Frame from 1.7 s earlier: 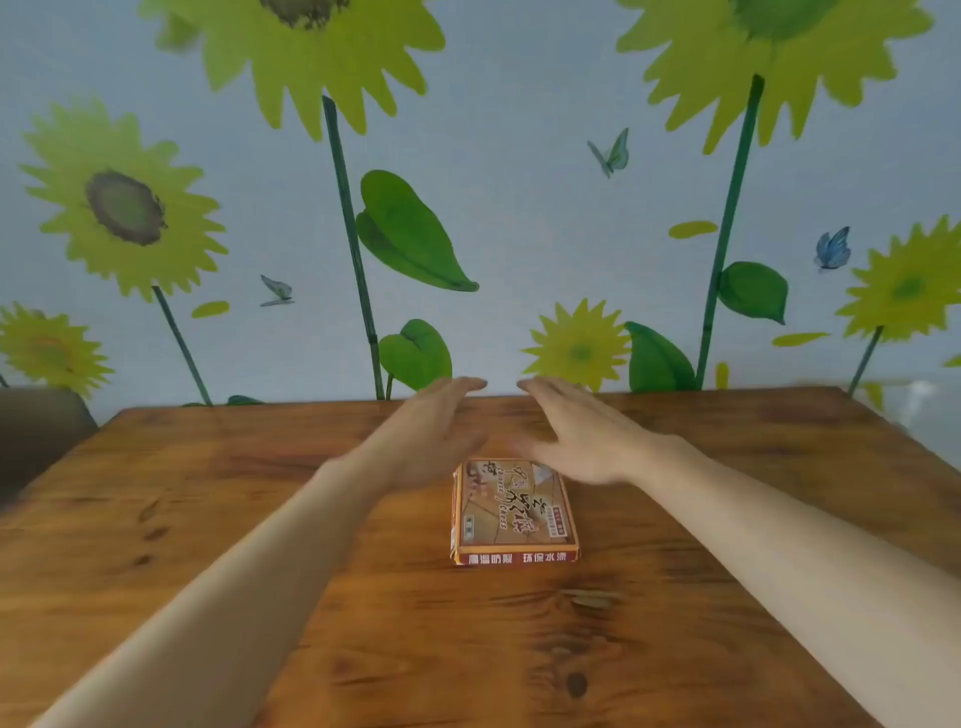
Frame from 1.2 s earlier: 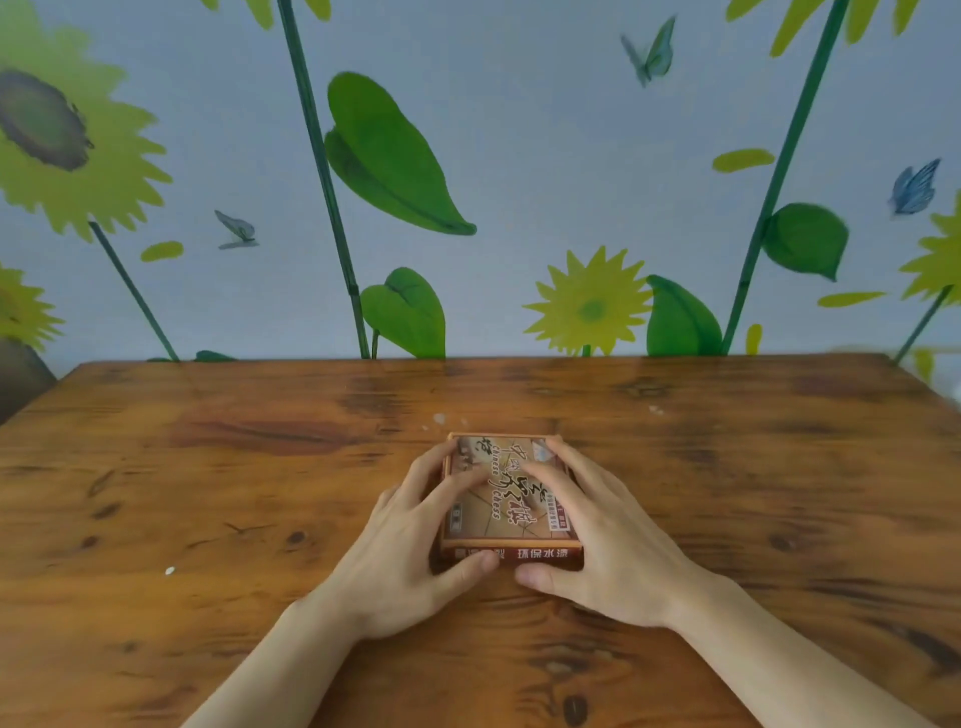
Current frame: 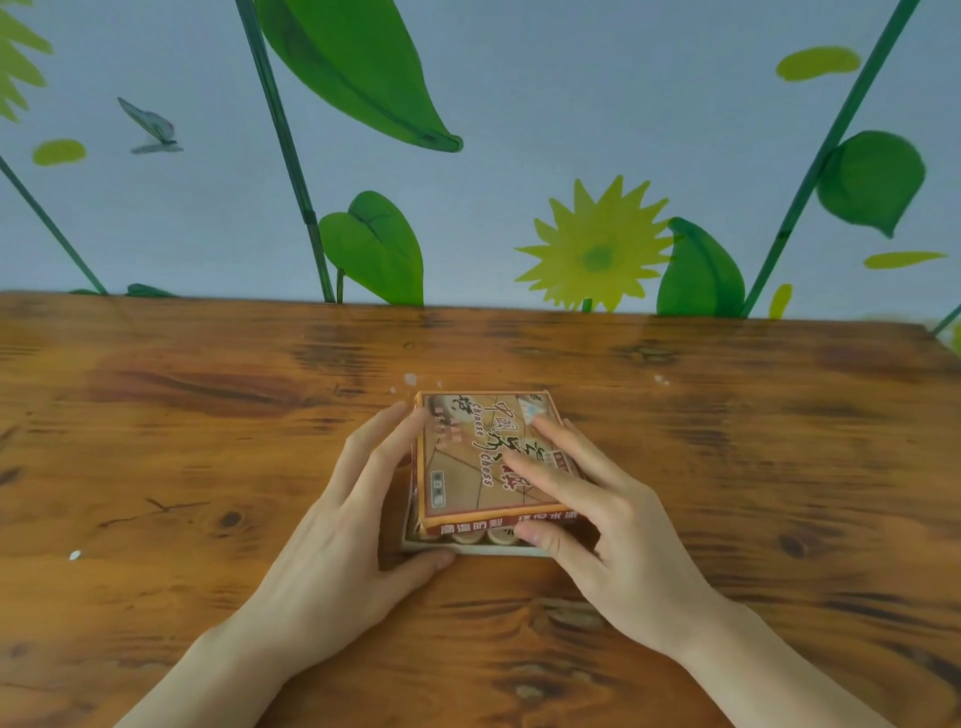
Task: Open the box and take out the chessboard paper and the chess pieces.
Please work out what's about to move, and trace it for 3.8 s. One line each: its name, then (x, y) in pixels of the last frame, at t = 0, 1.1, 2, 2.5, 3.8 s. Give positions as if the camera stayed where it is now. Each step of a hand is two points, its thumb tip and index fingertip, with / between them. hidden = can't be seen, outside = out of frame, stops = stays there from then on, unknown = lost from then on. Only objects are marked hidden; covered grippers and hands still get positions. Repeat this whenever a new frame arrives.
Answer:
orange printed box lid: (493, 458) (618, 339) (619, 360) stops
white box tray: (473, 540) (485, 512) (483, 485) (484, 479) (503, 462)
red-lined chessboard paper: hidden (495, 465) (548, 413) (607, 337) (608, 335)
pile of round wooden chess pieces: (483, 536) (483, 536) (483, 536) (483, 536) (496, 462)
left hand: (452, 560)/(426, 414) (456, 553)/(448, 438) (460, 561)/(460, 441) (462, 560)/(460, 445) (480, 571)/(444, 419)
right hand: (520, 517)/(508, 441) (630, 388)/(625, 357) (608, 410)/(597, 396) (648, 328)/(637, 326) (517, 543)/(550, 380)

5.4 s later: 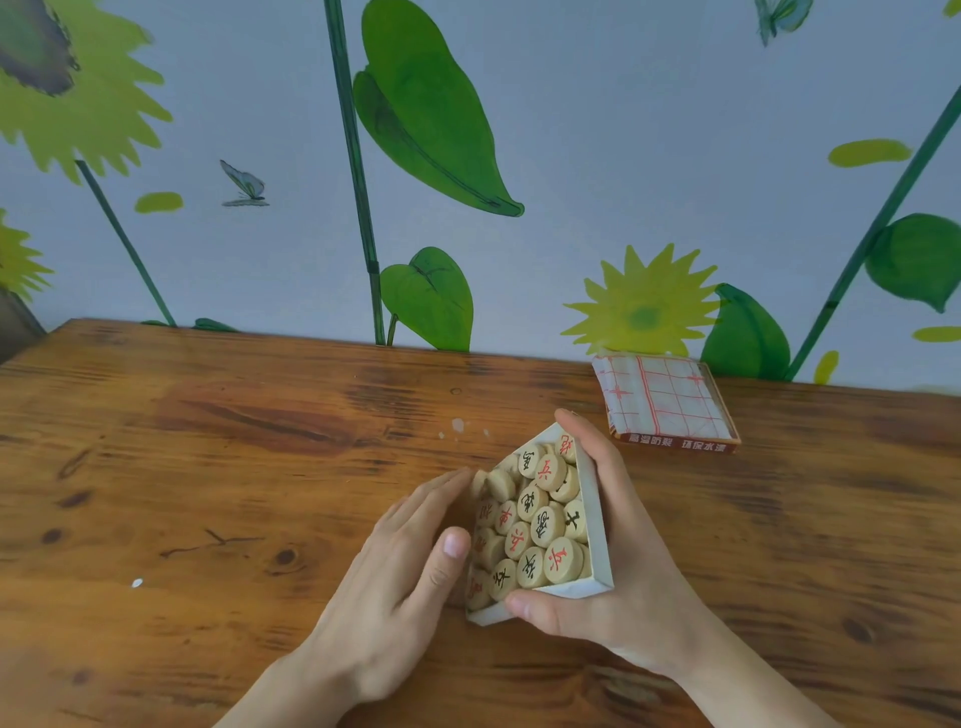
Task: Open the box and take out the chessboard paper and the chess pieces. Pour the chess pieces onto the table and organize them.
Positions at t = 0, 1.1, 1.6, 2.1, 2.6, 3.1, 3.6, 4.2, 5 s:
white box tray: (541, 522) (492, 503) (486, 490) (476, 476) (496, 460) (572, 484) (651, 493) (810, 450) (767, 408)
pile of round wooden chess pieces: (526, 521) (445, 509) (438, 515) (453, 526) stops
left hand: (458, 527)/(474, 466) (362, 477)/(413, 436) (359, 468)/(422, 428) (364, 460)/(420, 427) (381, 462)/(420, 428) (402, 474)/(432, 443) (416, 496)/(437, 454) (414, 513)/(434, 469) (434, 515)/(442, 471)
right hand: (510, 619)/(555, 421) (454, 591)/(495, 395) (450, 577)/(481, 383) (445, 562)/(457, 375) (464, 533)/(468, 346) (560, 548)/(576, 385) (636, 580)/(692, 469) (793, 499)/(831, 458) (778, 436)/(825, 392)

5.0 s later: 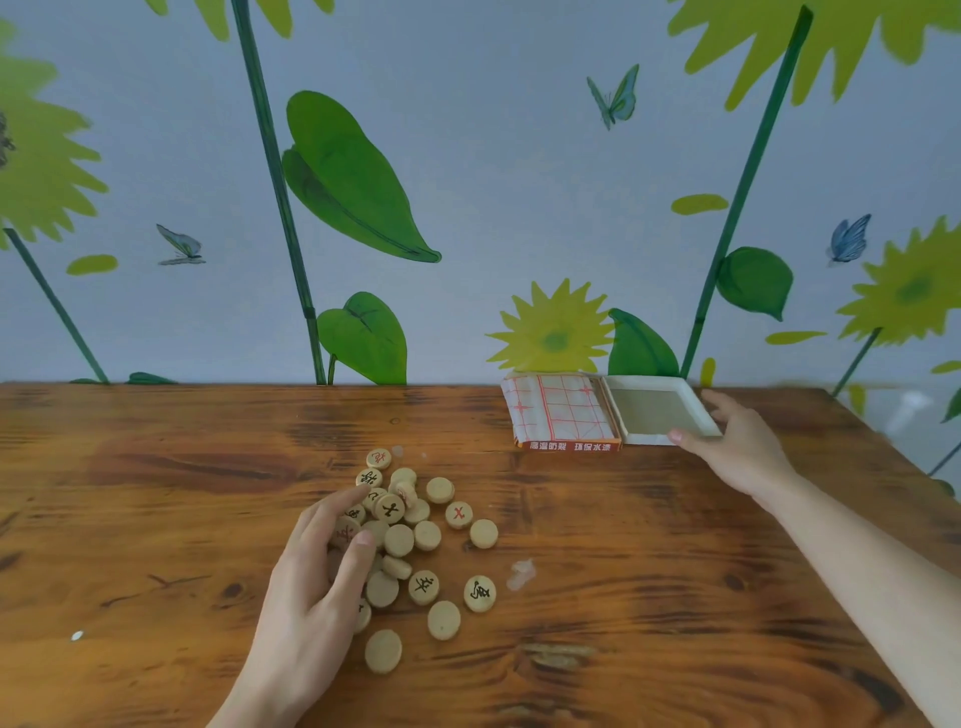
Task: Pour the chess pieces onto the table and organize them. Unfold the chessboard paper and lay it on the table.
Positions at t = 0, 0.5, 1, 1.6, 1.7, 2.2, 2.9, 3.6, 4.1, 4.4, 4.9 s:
red-lined chessboard paper: (559, 408) (559, 408) (559, 408) (559, 408) (559, 408) (559, 408) (477, 440) (474, 470) (473, 473) (484, 468) (468, 519)
pile of round wooden chess pieces: (401, 537) (420, 537) (401, 528) (274, 494) (263, 491) (260, 500) stops
left hand: (373, 526)/(378, 487) (486, 689)/(437, 491) (409, 614)/(410, 445) (297, 500)/(290, 425) (290, 497)/(284, 425) (376, 459)/(384, 429) (441, 436)/(471, 440) (453, 479)/(448, 456) (469, 479)/(459, 452) (419, 449)/(459, 449) (402, 442)/(439, 444)
right hand: (670, 432)/(702, 392) (464, 662)/(475, 481) (401, 601)/(411, 449) (243, 557)/(288, 435) (234, 557)/(281, 433) (434, 462)/(436, 428) (503, 517)/(484, 493) (472, 549)/(498, 468) (501, 497)/(525, 425) (521, 489)/(524, 443) (598, 424)/(497, 494)

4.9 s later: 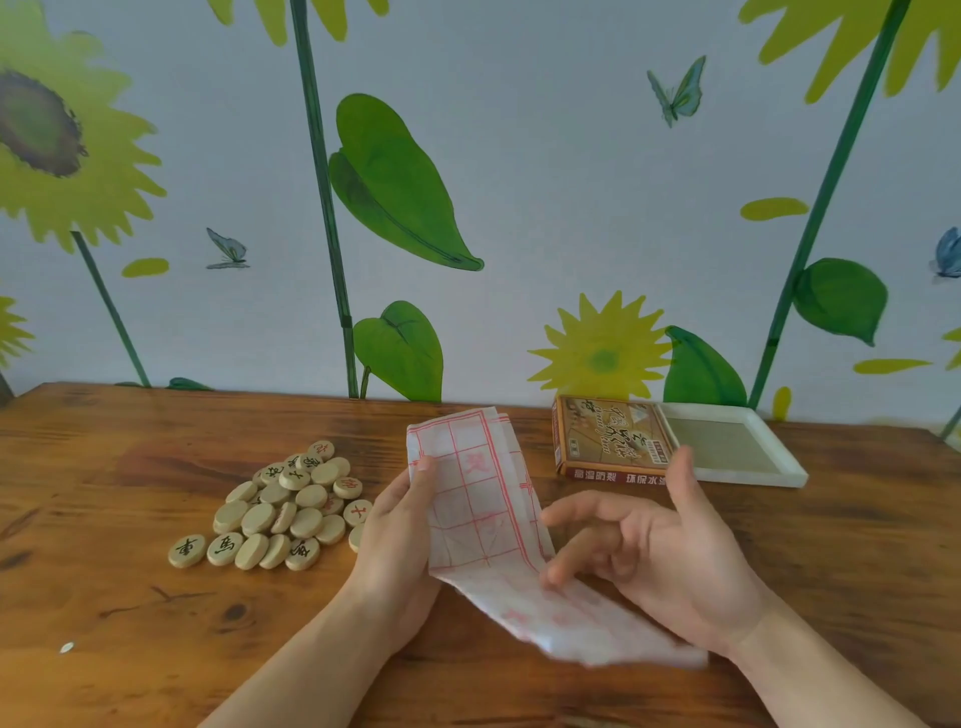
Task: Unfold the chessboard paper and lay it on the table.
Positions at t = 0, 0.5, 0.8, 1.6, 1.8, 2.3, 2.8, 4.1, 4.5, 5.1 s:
red-lined chessboard paper: (503, 548) (496, 571) (513, 566) (562, 544) (548, 543) (537, 553) (537, 556) (545, 554) (526, 552) (526, 490)
left hand: (432, 457)/(472, 461) (438, 452)/(472, 460) (428, 457)/(496, 470) (478, 492)/(467, 446) (431, 471)/(436, 434) (378, 491)/(405, 485) (410, 512)/(378, 415) (428, 570)/(442, 536) (412, 527)/(399, 533) (400, 473)/(422, 483)
right hand: (662, 443)/(537, 523) (515, 548)/(528, 525) (540, 531)/(535, 523) (630, 485)/(600, 459) (645, 482)/(623, 472) (677, 505)/(680, 466) (677, 521)/(688, 462) (715, 510)/(677, 485) (664, 558)/(648, 508) (662, 515)/(635, 511)

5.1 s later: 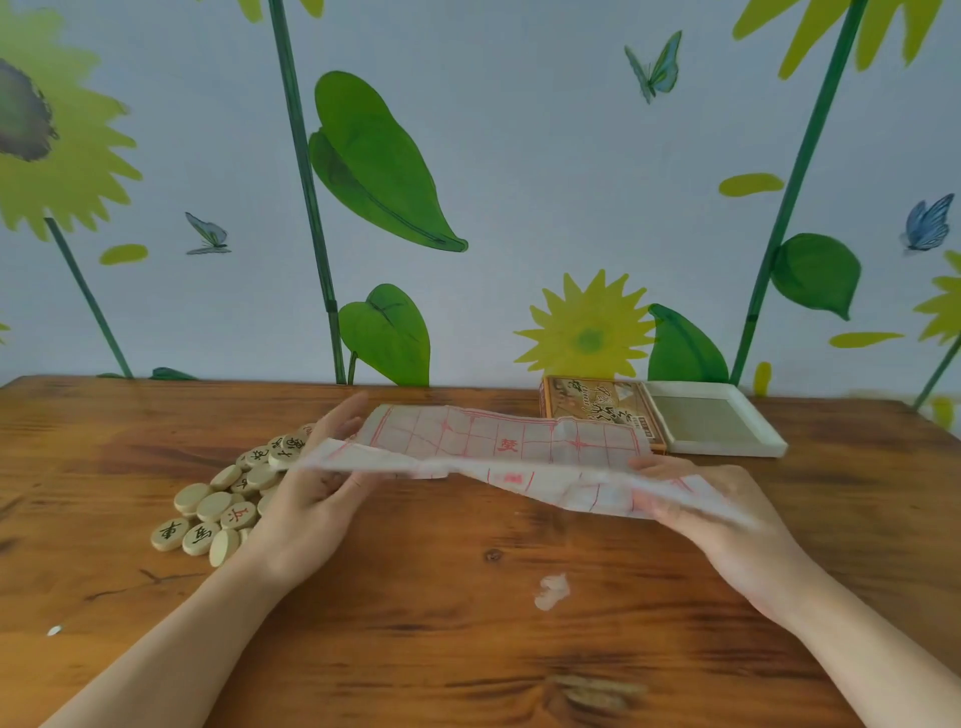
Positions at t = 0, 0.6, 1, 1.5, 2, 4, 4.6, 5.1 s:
red-lined chessboard paper: (514, 462) (508, 447) (515, 424) (533, 445) (515, 546) (520, 600) (527, 600) (530, 592)
left hand: (388, 448)/(410, 459) (354, 431)/(400, 462) (361, 408)/(390, 460) (394, 433)/(367, 346) (390, 530)/(388, 394) unknown
right hand: (645, 480)/(619, 477) (647, 480)/(616, 461) (664, 451)/(648, 420) (684, 424)/(712, 365) (638, 512)/(628, 476) (686, 702)/(605, 486) unknown

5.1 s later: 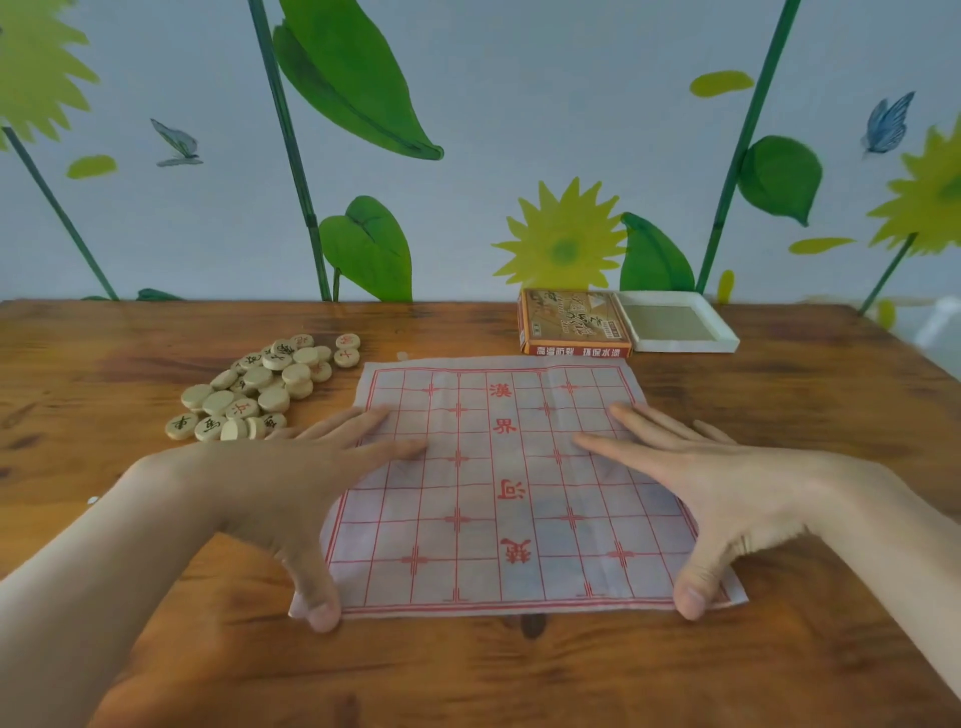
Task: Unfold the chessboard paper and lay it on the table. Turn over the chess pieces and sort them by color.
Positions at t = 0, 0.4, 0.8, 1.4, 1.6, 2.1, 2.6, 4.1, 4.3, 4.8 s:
left hand: (367, 589)/(428, 411) (377, 573)/(422, 410) (407, 490)/(415, 390) (392, 448)/(395, 401) (394, 445)/(395, 398) (331, 396)/(347, 389) (230, 375)/(243, 364) (214, 434)/(219, 417) (218, 439)/(221, 433) (237, 428)/(251, 408)
right hand: (657, 543)/(588, 434) (641, 575)/(577, 398) (622, 464)/(599, 376) (599, 457)/(577, 401) (600, 459)/(576, 401) (647, 407)/(628, 376) (567, 412)/(550, 388) (231, 433)/(241, 444) (256, 412)/(243, 401) (285, 390)/(255, 384)

